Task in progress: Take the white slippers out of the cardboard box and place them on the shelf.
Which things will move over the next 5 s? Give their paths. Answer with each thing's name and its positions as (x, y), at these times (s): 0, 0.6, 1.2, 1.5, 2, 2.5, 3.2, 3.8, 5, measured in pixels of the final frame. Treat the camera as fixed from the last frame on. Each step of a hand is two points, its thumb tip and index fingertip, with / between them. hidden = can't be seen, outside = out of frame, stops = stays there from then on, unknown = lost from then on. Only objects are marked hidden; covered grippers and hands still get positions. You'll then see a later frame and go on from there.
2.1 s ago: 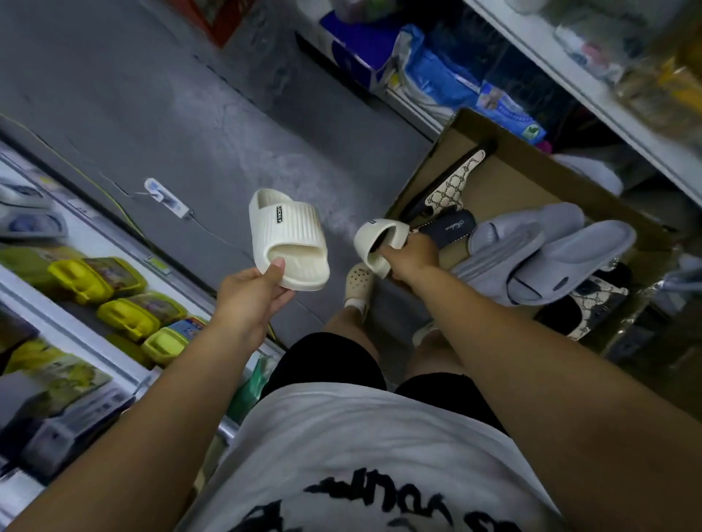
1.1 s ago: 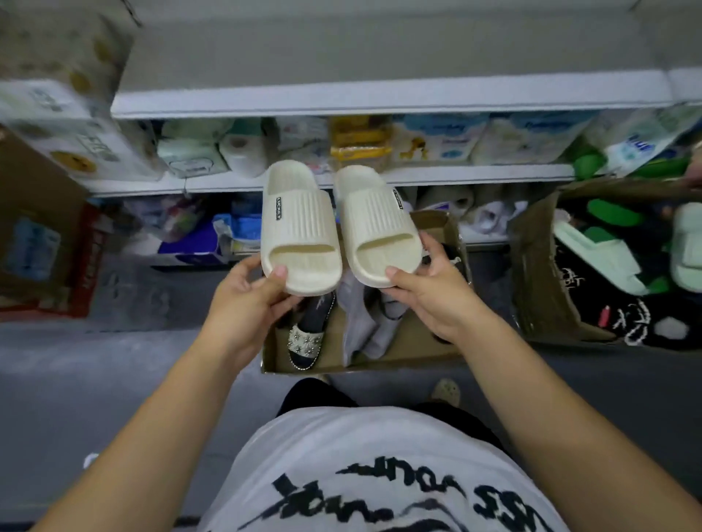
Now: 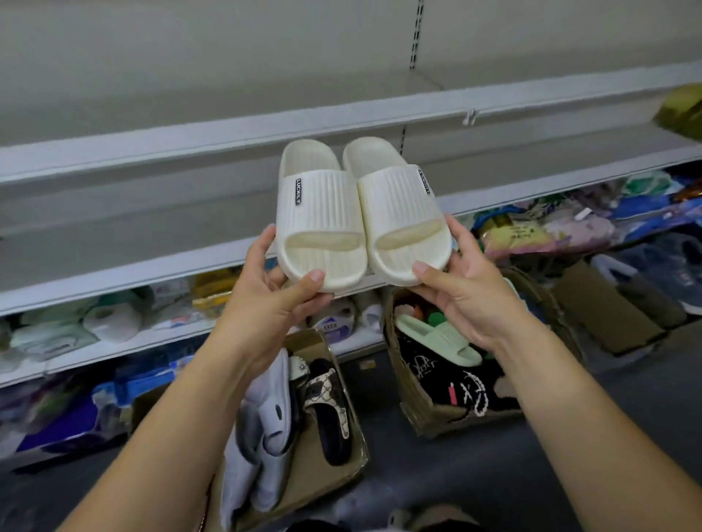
white ribbed slipper: (319, 216) (504, 55) outside outside outside outside outside outside hidden
white ribbed slipper: (397, 211) (593, 49) outside outside outside outside outside outside hidden
left hand: (320, 280)/(281, 228) (502, 134)/(440, 76) outside outside outside outside outside outside (361, 199)/(308, 193)
right hand: (415, 274)/(434, 217) (616, 116)/(598, 67) outside outside outside outside outside outside (414, 192)/(396, 156)

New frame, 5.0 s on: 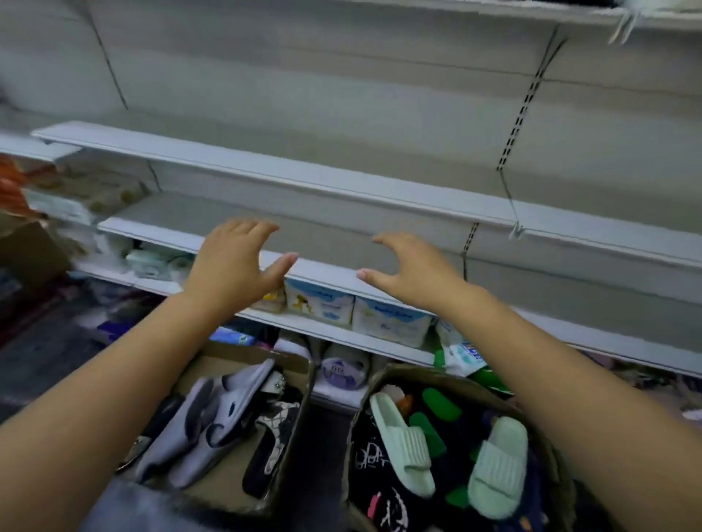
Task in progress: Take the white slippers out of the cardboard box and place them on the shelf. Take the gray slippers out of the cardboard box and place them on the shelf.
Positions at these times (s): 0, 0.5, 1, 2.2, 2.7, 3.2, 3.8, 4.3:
plain gray slipper: (239, 399) (239, 399) (239, 399) (240, 390) (242, 386) (247, 400) (214, 397) (260, 405)
plain gray slipper: (200, 461) (200, 461) (200, 461) (200, 461) (200, 461) (200, 461) (210, 451) (219, 442)
gray slipper with Super lettering: (175, 428) (175, 428) (175, 428) (193, 407) (172, 402) stops
left hand: (295, 254)/(272, 233) (203, 372)/(179, 353) (152, 409)/(143, 389) (188, 435)/(175, 431) (164, 400)/(161, 409) (165, 430)/(155, 436) (194, 414)/(198, 425) (199, 446)/(183, 453)
right hand: (358, 270)/(374, 234) (290, 356)/(298, 329) (226, 385)/(238, 373) (225, 403)/(232, 422) (238, 404)/(238, 415) (244, 418)/(245, 425) (214, 416)/(218, 422) (251, 429)/(259, 429)

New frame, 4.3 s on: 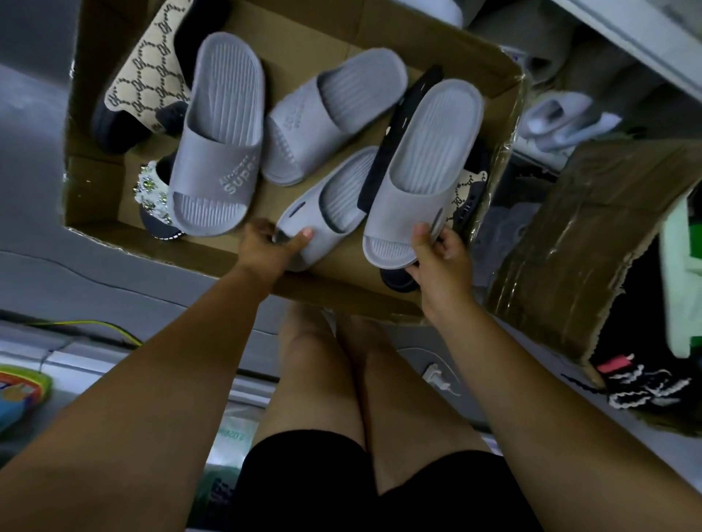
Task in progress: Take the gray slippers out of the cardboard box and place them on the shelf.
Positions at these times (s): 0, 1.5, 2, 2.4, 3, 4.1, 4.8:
plain gray slipper: (422, 176) outside outside hidden hidden hidden hidden
plain gray slipper: (327, 208) outside outside hidden hidden hidden hidden
left hand: (312, 230)/(277, 225) outside/(673, 380) unknown
right hand: (415, 226)/(420, 220) outside outside unknown

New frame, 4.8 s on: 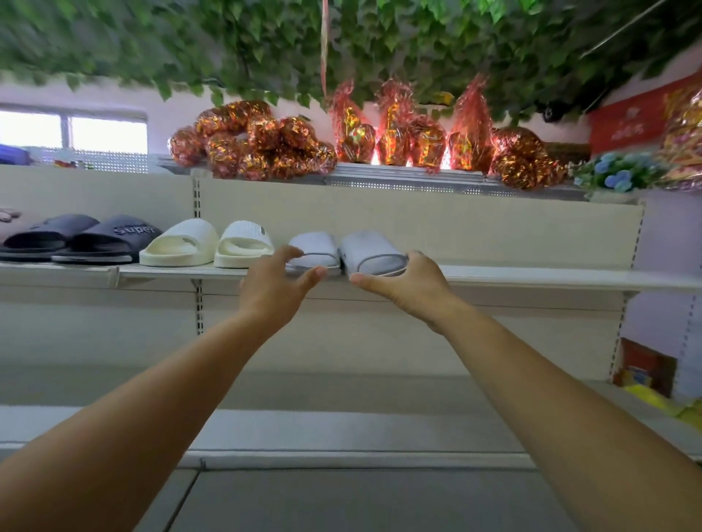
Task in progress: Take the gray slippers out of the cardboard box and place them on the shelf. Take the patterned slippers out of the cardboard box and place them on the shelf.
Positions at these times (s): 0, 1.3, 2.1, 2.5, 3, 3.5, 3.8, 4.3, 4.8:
plain gray slipper: (373, 253) (372, 249) (297, 259) hidden hidden hidden hidden hidden hidden
left hand: (323, 266)/(302, 255) (311, 264)/(293, 254) (32, 368)/(42, 318) outside outside unknown
right hand: (350, 275)/(389, 263) (364, 262)/(392, 252) (116, 368)/(172, 306) outside outside outside outside outside outside

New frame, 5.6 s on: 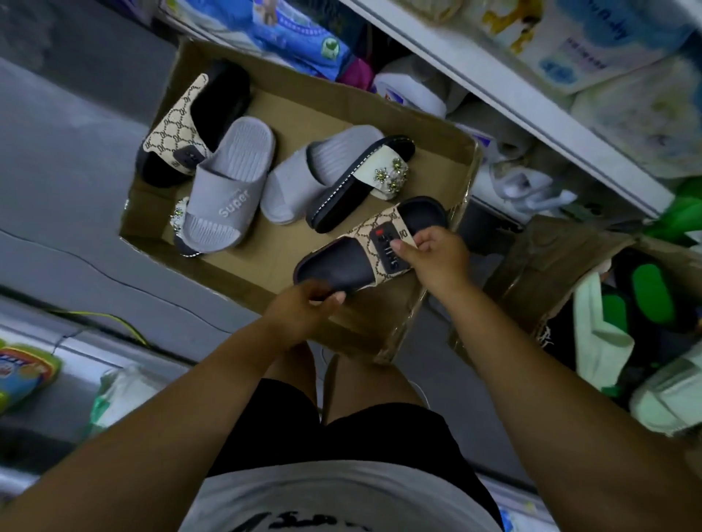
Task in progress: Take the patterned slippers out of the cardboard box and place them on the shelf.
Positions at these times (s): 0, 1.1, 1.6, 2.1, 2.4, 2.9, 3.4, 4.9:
black and beige patterned slipper: (371, 248) (405, 281) (319, 266) (280, 255) (229, 222) (156, 238) (176, 245) (250, 264)
black and beige patterned slipper: (189, 124) (189, 124) (189, 124) (189, 124) (189, 124) (218, 146) (219, 129) (342, 225)
left hand: (343, 292)/(337, 296) (290, 305)/(291, 317) (265, 268)/(270, 264) (204, 216)/(220, 222) (210, 251)/(224, 239) (121, 243)/(138, 237) (147, 245)/(154, 240) (256, 282)/(250, 269)
right hand: (394, 241)/(411, 245) (425, 270)/(435, 276) (363, 277)/(367, 286) (293, 277)/(296, 255) (217, 243)/(238, 230) (211, 172)/(240, 155) (241, 145)/(239, 145) (324, 256)/(353, 260)

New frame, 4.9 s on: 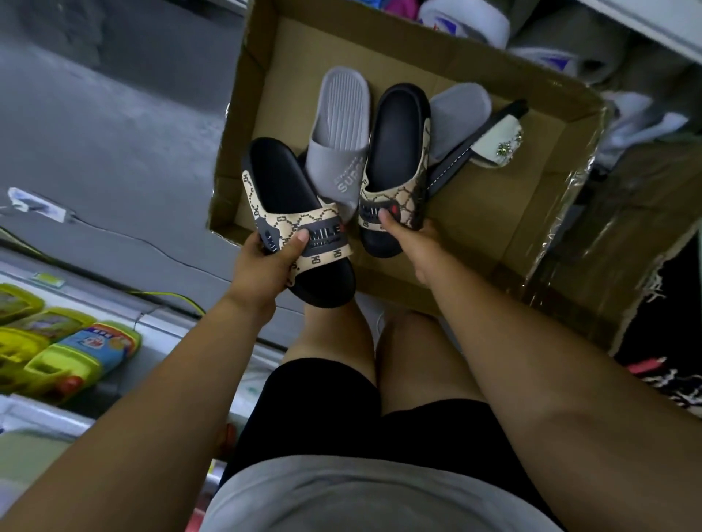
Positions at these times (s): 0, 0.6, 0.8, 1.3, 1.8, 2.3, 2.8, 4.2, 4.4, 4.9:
black and beige patterned slipper: (298, 223) (279, 179) (308, 158) outside hidden hidden hidden hidden hidden hidden
black and beige patterned slipper: (394, 170) (434, 172) (497, 207) outside hidden hidden hidden hidden hidden hidden
left hand: (306, 236)/(298, 225) (275, 187)/(273, 173) (298, 171)/(300, 151) outside unknown
right hand: (375, 207)/(406, 214) (427, 199)/(436, 198) (491, 230)/(492, 230) outside unknown

